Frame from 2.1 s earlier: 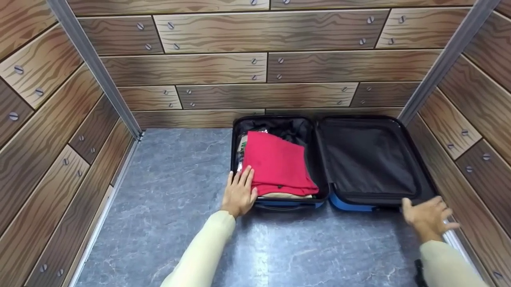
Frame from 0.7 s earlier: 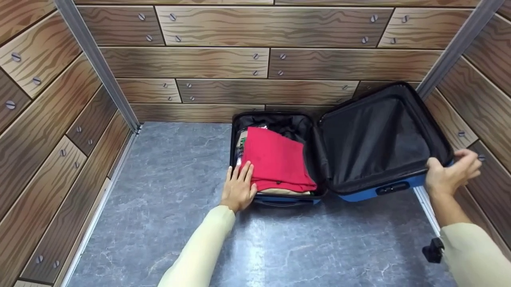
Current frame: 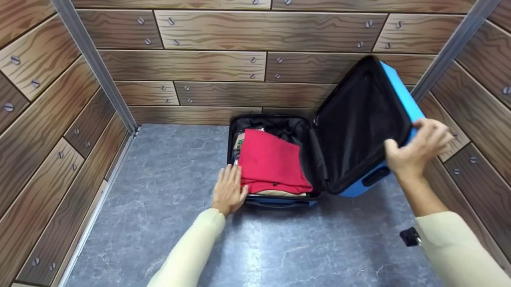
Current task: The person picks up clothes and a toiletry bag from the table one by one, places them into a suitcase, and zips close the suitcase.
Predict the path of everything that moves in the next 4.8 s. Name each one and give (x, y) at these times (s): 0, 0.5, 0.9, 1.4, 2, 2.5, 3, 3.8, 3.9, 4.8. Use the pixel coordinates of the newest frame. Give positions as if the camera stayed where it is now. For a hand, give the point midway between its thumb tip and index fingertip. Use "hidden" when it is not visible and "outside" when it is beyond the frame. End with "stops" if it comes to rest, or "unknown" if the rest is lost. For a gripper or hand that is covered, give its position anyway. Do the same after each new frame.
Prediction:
blue hard-shell suitcase: (322, 146) (313, 143) (311, 145) (307, 144) (291, 143) (280, 147) (275, 149) stops
left hand: (251, 179) (237, 182) (238, 184) (238, 185) (238, 186) (227, 194) (221, 167) (269, 160) stops
right hand: (408, 136) (372, 127) (365, 122) (374, 113) (317, 121) (284, 148) (320, 160) (338, 170) (340, 170) (330, 184)

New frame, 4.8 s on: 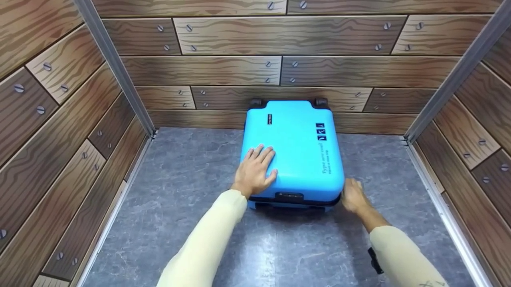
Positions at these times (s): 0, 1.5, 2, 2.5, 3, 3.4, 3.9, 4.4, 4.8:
left hand: (282, 163) (288, 178) (288, 178) (288, 178) (289, 178) (288, 178) (287, 177) (257, 182) (256, 203)
right hand: (347, 190) (346, 215) (332, 218) (311, 219) (295, 216) (280, 214) (267, 214) (276, 212) (287, 186)

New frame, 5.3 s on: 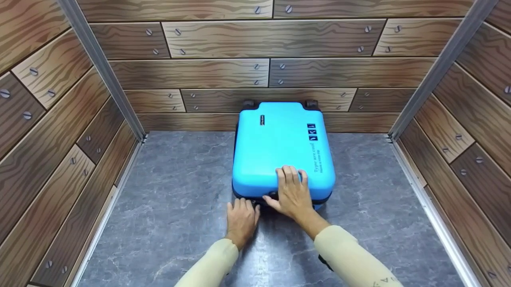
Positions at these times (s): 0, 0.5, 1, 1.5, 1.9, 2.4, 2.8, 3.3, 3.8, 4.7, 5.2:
blue hard-shell suitcase: (283, 155) (283, 155) (283, 155) (284, 155) (283, 155) (292, 163) (293, 166) (293, 167) (294, 166) (267, 170) (266, 170)
left hand: (260, 207) (260, 209) (242, 206) (240, 202) (235, 193) (254, 218) (256, 211) (252, 205) (248, 197) (254, 217) (241, 214)
right hand: (279, 185) (279, 185) (279, 185) (280, 185) (280, 186) (303, 198) (314, 201) (268, 193) (267, 192) (292, 201) (287, 194)

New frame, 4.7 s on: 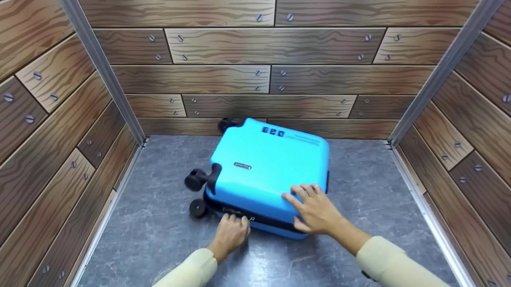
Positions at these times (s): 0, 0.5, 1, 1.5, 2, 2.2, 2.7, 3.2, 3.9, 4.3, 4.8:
blue hard-shell suitcase: (268, 176) (267, 176) (267, 177) (266, 176) (266, 175) (267, 173) (278, 172) (298, 174) (303, 176) stops
left hand: (254, 223) (242, 220) (229, 218) (214, 213) (208, 206) (211, 204) (227, 211) (255, 230) (262, 229) (260, 229) (255, 221)
right hand: (293, 207) (288, 200) (287, 200) (288, 202) (288, 202) (291, 201) (310, 196) (334, 195) (265, 196) (264, 195) (268, 194)

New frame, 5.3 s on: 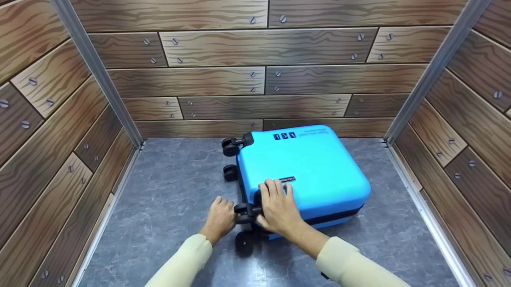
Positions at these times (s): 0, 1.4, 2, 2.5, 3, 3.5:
blue hard-shell suitcase: (301, 177) (289, 172) stops
left hand: (245, 214) (249, 217) (250, 216) (241, 217) (240, 203) (267, 177)
right hand: (269, 201) (337, 196) (262, 196) (243, 207) (251, 215) (315, 176)

